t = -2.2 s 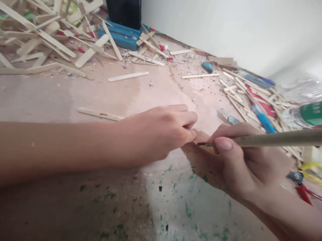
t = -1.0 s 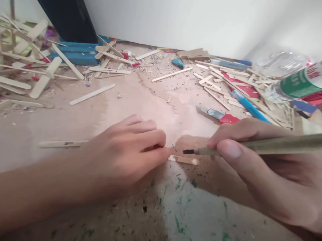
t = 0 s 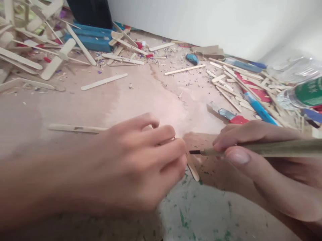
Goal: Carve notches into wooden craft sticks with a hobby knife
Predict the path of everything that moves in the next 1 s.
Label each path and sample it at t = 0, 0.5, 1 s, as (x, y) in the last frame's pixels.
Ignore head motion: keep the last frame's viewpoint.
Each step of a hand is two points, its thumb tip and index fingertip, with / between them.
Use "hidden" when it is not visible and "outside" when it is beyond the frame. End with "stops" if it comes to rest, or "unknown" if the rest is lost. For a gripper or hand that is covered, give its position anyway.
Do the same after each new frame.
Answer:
wooden craft stick: (189, 161) (191, 164) (192, 169)
left hand: (173, 162)/(175, 162) (184, 185)/(186, 163) (185, 186)/(180, 167)
right hand: (219, 147)/(227, 162) (212, 148)/(216, 159) (206, 155)/(214, 159)

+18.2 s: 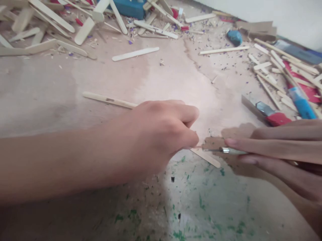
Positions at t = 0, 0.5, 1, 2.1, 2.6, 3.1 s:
hobby knife with olive handle: (247, 153) (242, 156) (242, 155) hidden (241, 159) hidden
right hand: (255, 157)/(233, 142) (245, 182)/(232, 159) (249, 155)/(220, 142) unknown

